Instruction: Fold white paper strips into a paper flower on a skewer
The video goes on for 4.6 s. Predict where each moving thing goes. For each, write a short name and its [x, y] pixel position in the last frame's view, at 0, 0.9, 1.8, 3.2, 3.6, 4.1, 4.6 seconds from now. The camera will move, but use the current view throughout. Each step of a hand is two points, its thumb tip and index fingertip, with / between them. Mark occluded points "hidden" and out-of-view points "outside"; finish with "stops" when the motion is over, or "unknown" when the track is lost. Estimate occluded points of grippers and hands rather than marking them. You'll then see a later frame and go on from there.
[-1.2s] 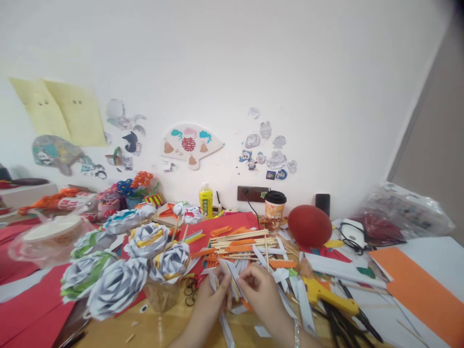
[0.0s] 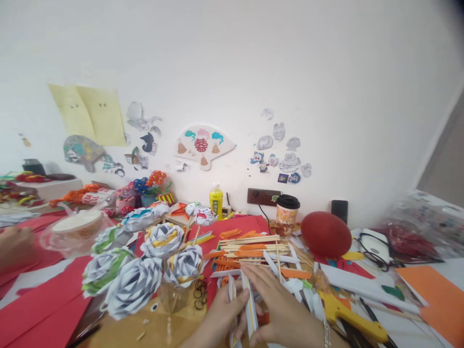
bundle of folded white paper strips: [241, 302] [241, 299] [248, 305] [245, 329] [234, 313] [233, 322] [235, 319]
left hand: [251, 286]/[253, 298] [250, 290]/[254, 296] [259, 305]/[261, 313] [245, 281]/[252, 315] [234, 272]/[242, 307] [230, 271]/[239, 314] [226, 269]/[240, 308]
right hand: outside/[241, 269] [251, 343]/[240, 269] [254, 279]/[259, 287] [246, 303]/[236, 280] [234, 345]/[234, 273] outside/[231, 279] outside/[230, 277]

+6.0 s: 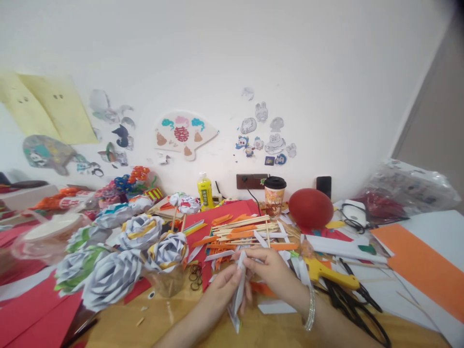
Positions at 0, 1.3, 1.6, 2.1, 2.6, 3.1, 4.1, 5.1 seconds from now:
bundle of folded white paper strips: [238, 288] [231, 301] [227, 312] [229, 314] [230, 293] [231, 280] [219, 269] [227, 272]
folded white paper strip: hidden hidden hidden hidden hidden [240, 256] [234, 259] [237, 266]
left hand: [243, 268]/[249, 285] [250, 302]/[254, 304] [248, 303]/[247, 312] [261, 321]/[260, 301] [273, 331]/[277, 344] [230, 283]/[240, 272] [235, 258]/[238, 257] [244, 267]/[246, 267]
right hand: [240, 259]/[233, 261] [225, 318]/[217, 297] [224, 319]/[230, 309] [224, 325]/[236, 324] [247, 270]/[242, 266] [249, 263]/[243, 264] [235, 245]/[233, 248] [235, 249]/[236, 261]

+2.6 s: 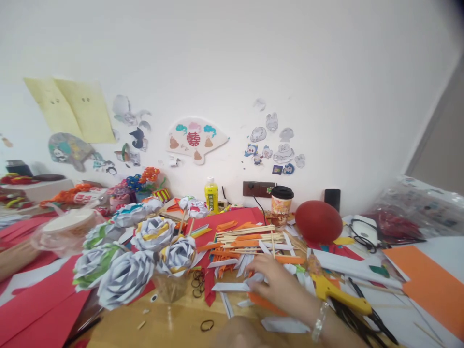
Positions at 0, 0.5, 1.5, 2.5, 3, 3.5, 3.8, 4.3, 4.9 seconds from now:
bundle of folded white paper strips: [235, 304] [235, 290] [224, 277] [232, 281] [227, 281] [219, 273] [219, 268] [216, 267] [222, 274]
folded white paper strip: hidden [245, 266] [239, 268] [242, 276] [241, 276] [231, 261] [229, 258] hidden hidden
left hand: outside [233, 293]/[244, 282] [240, 268]/[243, 267] [250, 278]/[251, 278] [245, 273]/[249, 297] [237, 261]/[235, 271] [232, 261]/[228, 262] [231, 259]/[227, 265] [239, 268]/[237, 269]
right hand: [253, 281]/[247, 276] [254, 274]/[247, 274] [241, 253]/[239, 257] [241, 258]/[242, 270] [244, 261]/[241, 249] [265, 255]/[256, 249] [249, 266]/[243, 267] [245, 271]/[247, 272] [245, 267]/[244, 265]

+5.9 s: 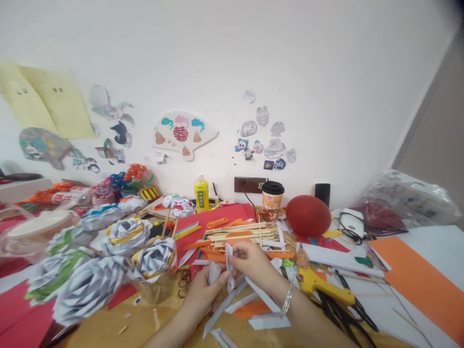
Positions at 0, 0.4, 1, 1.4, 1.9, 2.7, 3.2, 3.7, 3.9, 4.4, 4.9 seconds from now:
bundle of folded white paper strips: [215, 276] [205, 268] [211, 269] [218, 274] [217, 276] [218, 273] [207, 268] [210, 275] [210, 270] [219, 283] [215, 279]
folded white paper strip: [230, 267] [214, 257] [220, 262] hidden hidden hidden hidden hidden hidden hidden hidden
folded white paper strip: hidden [230, 262] [231, 261] [223, 268] hidden hidden hidden hidden hidden hidden hidden
folded yellow paper strip: [188, 232] [188, 232] [188, 232] [188, 232] [188, 232] [188, 232] [189, 232] [189, 232] [207, 219] [224, 267] [223, 280]
left hand: [231, 270]/[229, 275] [219, 256]/[219, 264] [224, 264]/[223, 264] [225, 267]/[223, 284] [224, 269]/[229, 290] [224, 267]/[227, 280] [212, 260]/[219, 276] [215, 260]/[221, 269] [217, 261]/[221, 271] [228, 271]/[226, 283] [224, 265]/[224, 279]
right hand: [231, 259]/[228, 263] [244, 272]/[243, 278] [229, 255]/[226, 252] [225, 266]/[219, 252] [222, 269]/[216, 247] [219, 241]/[214, 235] [191, 235]/[190, 237] [201, 226]/[199, 229] [218, 225]/[215, 227] [231, 272]/[222, 252] [227, 277]/[220, 251]

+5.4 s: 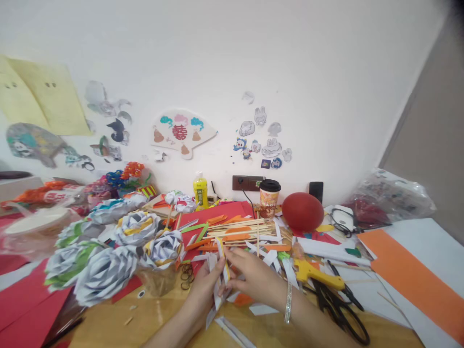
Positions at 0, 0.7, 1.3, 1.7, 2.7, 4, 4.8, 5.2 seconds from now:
bundle of folded white paper strips: [218, 274] [209, 265] [208, 263] [214, 265] [215, 271] [229, 273] [228, 284] [227, 283]
folded yellow paper strip: [225, 263] [216, 252] [216, 253] [220, 255] [223, 259] hidden hidden hidden
left hand: [226, 256]/[231, 272] [218, 248]/[222, 256] [217, 247]/[219, 249] [222, 253]/[226, 264] [224, 258]/[224, 272] [240, 280]/[241, 279] [231, 264]/[239, 271] [231, 264]/[237, 274]

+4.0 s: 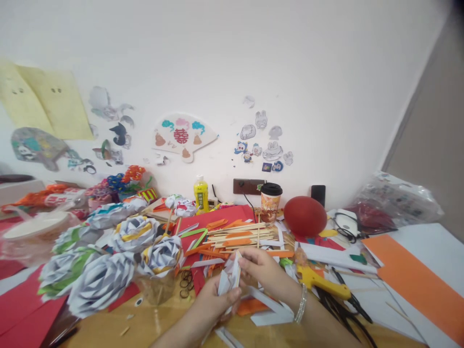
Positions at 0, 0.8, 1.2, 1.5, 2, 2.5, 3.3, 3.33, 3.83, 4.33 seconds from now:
bundle of folded white paper strips: [230, 281] [229, 292] [228, 292] [229, 295] [226, 292] [226, 294] [225, 295] [225, 295] [227, 295] [230, 287]
left hand: [241, 289]/[242, 288] [233, 271]/[240, 279] [232, 272]/[238, 282] [233, 272]/[240, 288] [231, 268]/[238, 270] unknown
right hand: [236, 261]/[232, 268] [234, 274]/[228, 257] [231, 270]/[229, 265] [231, 269]/[229, 268] [229, 269]/[229, 269] [229, 268]/[228, 266] [228, 269]/[222, 264] [228, 269]/[221, 264] [237, 269]/[234, 292] [240, 258]/[230, 272]

